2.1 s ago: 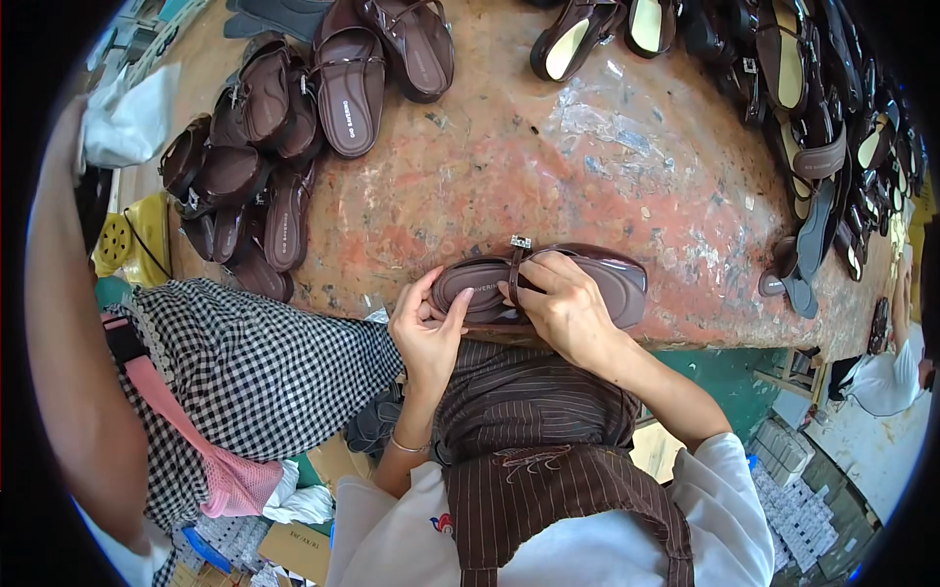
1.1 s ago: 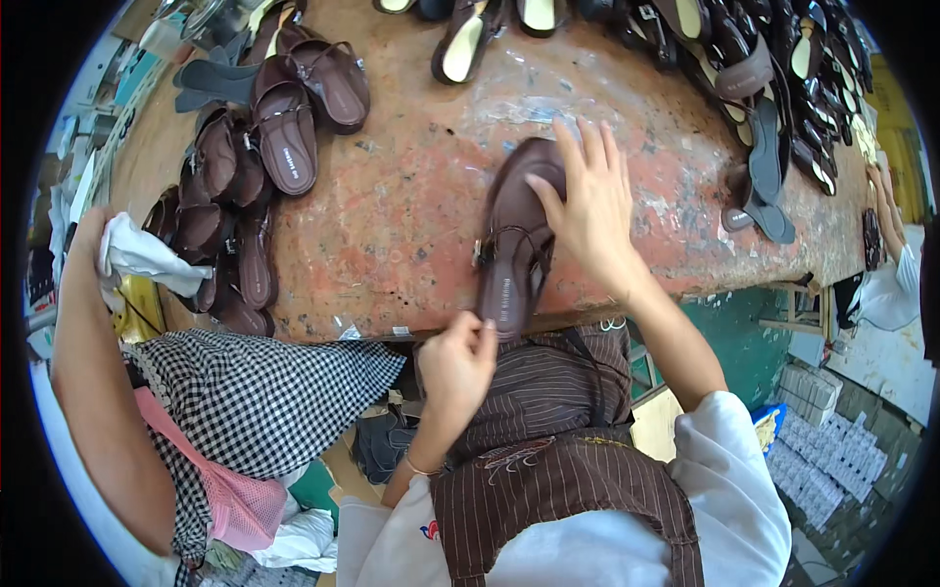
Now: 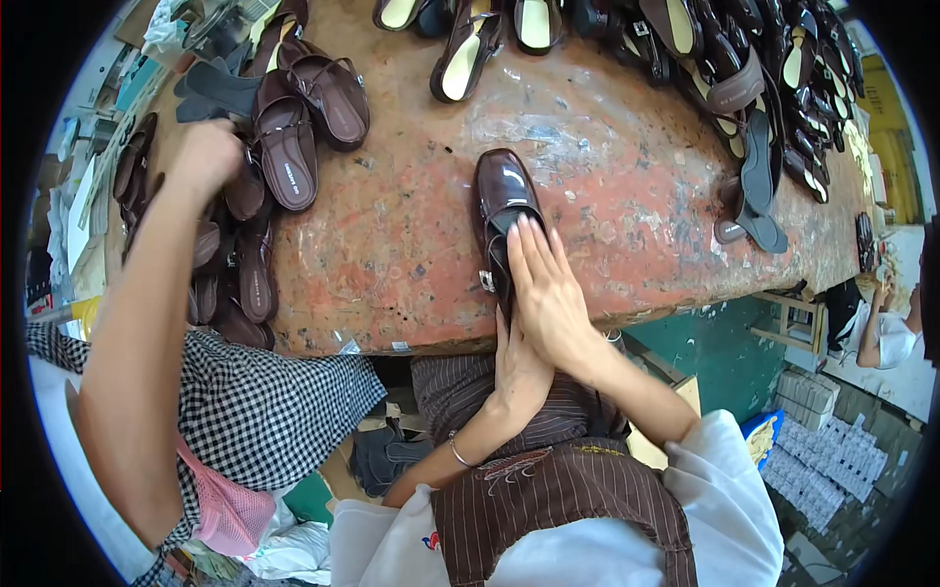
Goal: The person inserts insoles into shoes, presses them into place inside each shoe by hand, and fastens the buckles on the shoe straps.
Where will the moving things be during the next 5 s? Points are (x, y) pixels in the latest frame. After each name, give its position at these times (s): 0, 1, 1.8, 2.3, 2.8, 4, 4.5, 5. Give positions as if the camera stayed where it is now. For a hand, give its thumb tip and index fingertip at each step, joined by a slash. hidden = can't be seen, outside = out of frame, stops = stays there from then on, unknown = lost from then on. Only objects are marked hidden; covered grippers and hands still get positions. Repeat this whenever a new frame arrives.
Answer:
brown buckled mule shoe: (507, 220) (502, 220) (228, 162) stops
brown insole with grey underside: (514, 242) (504, 240) (233, 189) stops
brown buckled mule shoe: hidden outside outside outside outside (495, 273) (490, 267) (497, 269)
brown insole with grey underside: (756, 161) (756, 161) (747, 176) (722, 205) (649, 240) (517, 286) (510, 286) (519, 292)
brown buckled mule shoe: (464, 51) (464, 51) (464, 51) (466, 23) (466, 39) stops
left hand: (555, 337)/(552, 303) (532, 300)/(522, 283) (429, 61)/(414, 38) (464, 65)/(460, 42) outside (432, 299)/(408, 276) (438, 291)/(414, 277) (417, 279)/(418, 278)
right hand: (519, 276)/(517, 227) (578, 229)/(558, 205) (813, 164)/(761, 114) (746, 208)/(722, 182) (688, 212)/(656, 190) (504, 299)/(499, 292) (480, 290)/(483, 286) (494, 319)/(445, 306)

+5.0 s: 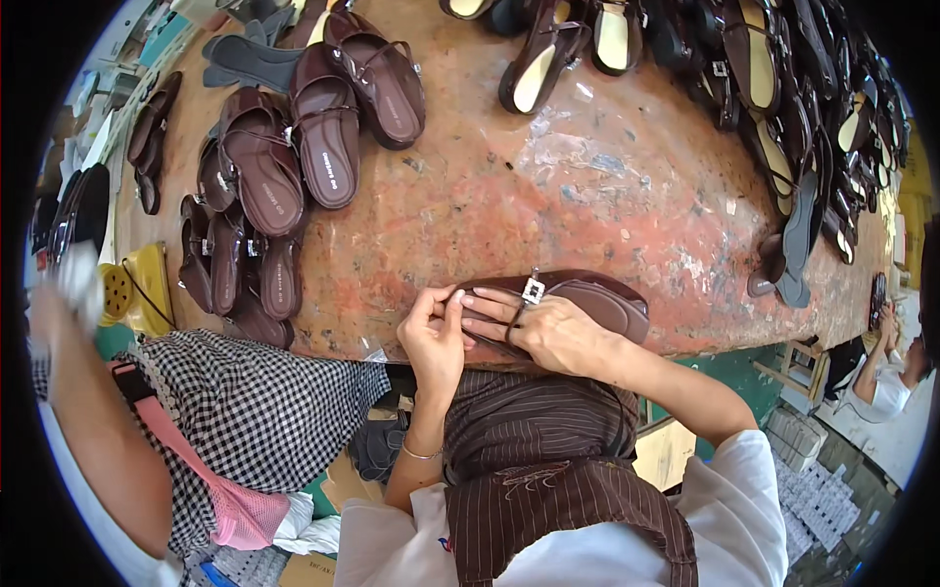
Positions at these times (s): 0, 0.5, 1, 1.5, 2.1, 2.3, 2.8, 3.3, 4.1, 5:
brown buckled mule shoe: (546, 305) (560, 291) (586, 271) (589, 262) (582, 267) (574, 258) (572, 257) (575, 253) (550, 241) (248, 139)
brown insole with grey underside: (551, 314) (563, 299) (607, 336) (598, 293) (595, 289) (578, 276) hidden hidden hidden (252, 147)
brown buckled mule shoe: (540, 62) (540, 62) (540, 62) (540, 62) (540, 62) (540, 62) (540, 62) (540, 62) (540, 62) (541, 109)
brown insole with grey underside: (797, 220) (797, 220) (797, 220) (797, 220) (797, 220) (797, 220) (797, 220) (797, 220) (792, 224) (797, 284)
left hand: (456, 295)/(457, 293) (484, 331)/(480, 340) (580, 396)/(586, 364) (582, 389)/(589, 356) (576, 386)/(586, 356) (577, 380)/(586, 350) (581, 378)/(585, 350) (577, 378)/(586, 345) (534, 321)/(513, 314) (506, 114)/(494, 121)
right hand: (529, 347)/(482, 326) (595, 287)/(596, 253) (596, 376)/(590, 350) (582, 302)/(583, 257) (578, 322)/(581, 273) (574, 285)/(571, 237) (572, 288)/(567, 252) (563, 274)/(570, 244) (794, 242)/(804, 235) (820, 295)/(812, 250)

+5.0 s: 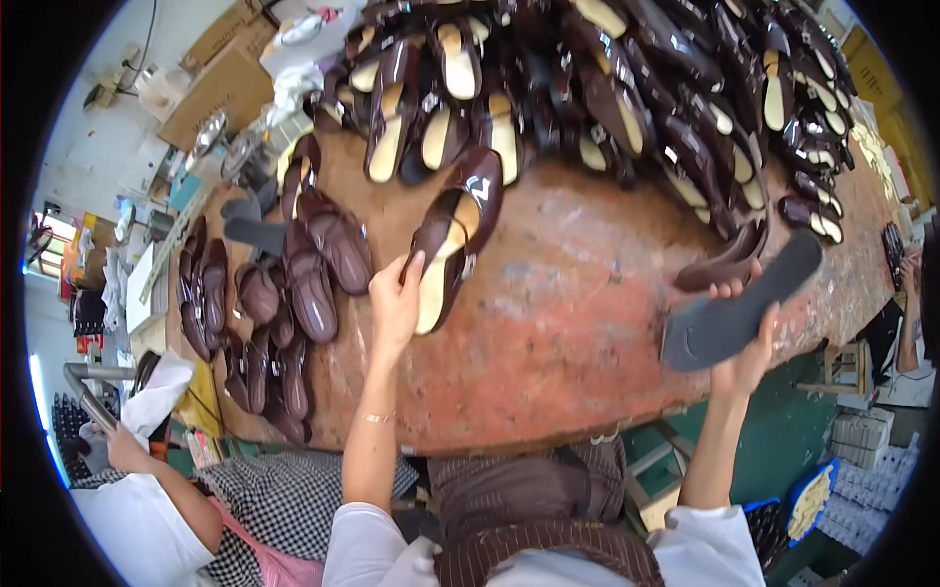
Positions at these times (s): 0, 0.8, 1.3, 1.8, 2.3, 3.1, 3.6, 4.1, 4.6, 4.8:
brown buckled mule shoe: (454, 238) (461, 386) (450, 398) (456, 393) (456, 394) (460, 388) (446, 334) (459, 330) stops
brown insole with grey underside: (739, 308) (513, 384) (456, 388) (446, 391) (447, 392) (456, 383) (439, 363) (461, 359) (455, 349) (455, 357)
left hand: (420, 254)/(419, 258) (430, 415)/(378, 395) (439, 421)/(384, 401) (429, 420)/(393, 400) (414, 410)/(398, 401) (394, 405)/(397, 404) (522, 419)/(500, 387) (512, 439)/(501, 409) stops
right hand: (776, 306)/(753, 262) (519, 410)/(497, 395) (463, 414)/(445, 407) (456, 408)/(440, 404) (455, 412)/(440, 403) (460, 417)/(446, 405) (439, 377)/(432, 341) (452, 351)/(445, 321) (464, 368)/(447, 336) (453, 361)/(439, 325)

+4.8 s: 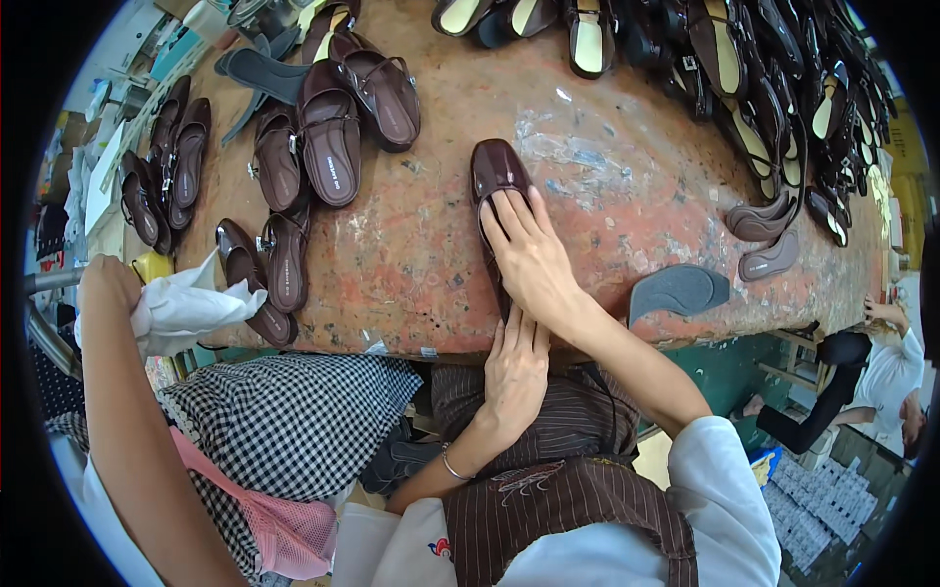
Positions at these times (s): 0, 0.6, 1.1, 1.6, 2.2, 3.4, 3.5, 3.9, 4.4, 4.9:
brown buckled mule shoe: (502, 220) (486, 203) (486, 214) (451, 198) (445, 183) (493, 209) (490, 210) (282, 173) (269, 176) hidden
brown insole with grey underside: (508, 242) hidden hidden hidden hidden hidden hidden hidden (284, 182) hidden
left hand: (542, 344)/(539, 314) (534, 341)/(534, 310) (531, 351)/(527, 317) (513, 341)/(509, 296) unknown
right hand: (502, 247)/(493, 203) (482, 224)/(480, 187) (480, 229)/(484, 193) (427, 212)/(432, 190) (431, 213)/(437, 198) (483, 231)/(484, 212) (490, 244)/(478, 225) (656, 317)/(654, 278) (649, 325)/(658, 283) (681, 284)/(663, 277)

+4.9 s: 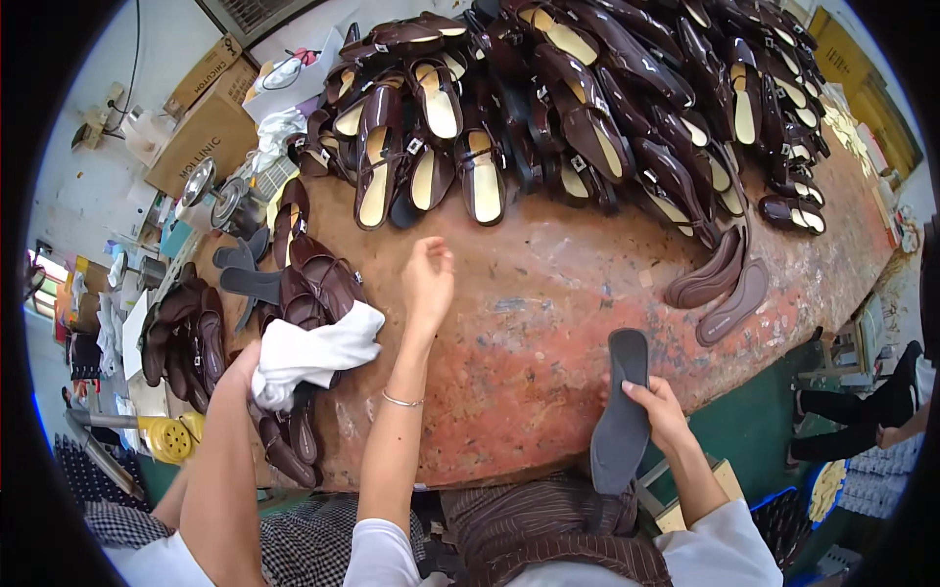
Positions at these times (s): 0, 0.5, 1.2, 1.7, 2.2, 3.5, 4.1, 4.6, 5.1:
brown insole with grey underside: (623, 411) (602, 451) (614, 434) (548, 440) (512, 426) (528, 426) (567, 418) (623, 408) (616, 412)
brown buckled mule shoe: (483, 175) (476, 179) (449, 404) (440, 399) (456, 409) (468, 407) (441, 395) (461, 409) (403, 388)
brown buckled mule shoe: hidden hidden (502, 311) (484, 325) (498, 328) (499, 329) (531, 328) stops
left hand: (445, 248)/(438, 240) (455, 205)/(455, 210) (407, 446)/(408, 434) (416, 434)/(431, 425) (427, 450)/(442, 442) (440, 452)/(452, 445) (414, 440)/(430, 431) (438, 455)/(453, 446) (382, 428)/(392, 417)
right hand: (624, 386)/(608, 383) (628, 418)/(591, 427) (640, 391)/(603, 395) (545, 417)/(545, 394) (498, 407)/(512, 381) (517, 404)/(517, 378) (586, 363)/(548, 370) (615, 375)/(623, 354) (637, 361)/(607, 372)

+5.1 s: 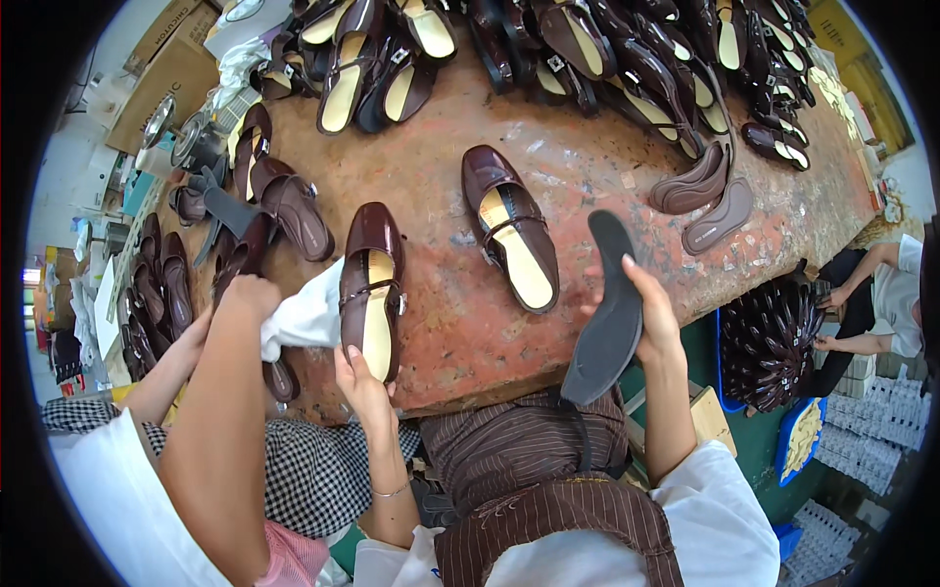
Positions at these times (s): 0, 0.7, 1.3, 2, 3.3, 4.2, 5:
brown insole with grey underside: (609, 311) (600, 310) (596, 306) (575, 309) (595, 310) (636, 314) (520, 340)
brown buckled mule shoe: (372, 293) (375, 259) stops
brown buckled mule shoe: hidden (496, 16) (496, 16) (496, 16) (496, 16) outside (490, 349)
left hand: (352, 346)/(363, 333) (509, 548)/outside outside/(701, 570) (405, 176)/(385, 148) unknown
right hand: (629, 255)/(595, 269) (617, 272)/(595, 267) (613, 268)/(590, 265) (593, 267)/(571, 268) (615, 268)/(590, 264) (673, 271)/(623, 274) (508, 368)/(498, 362)

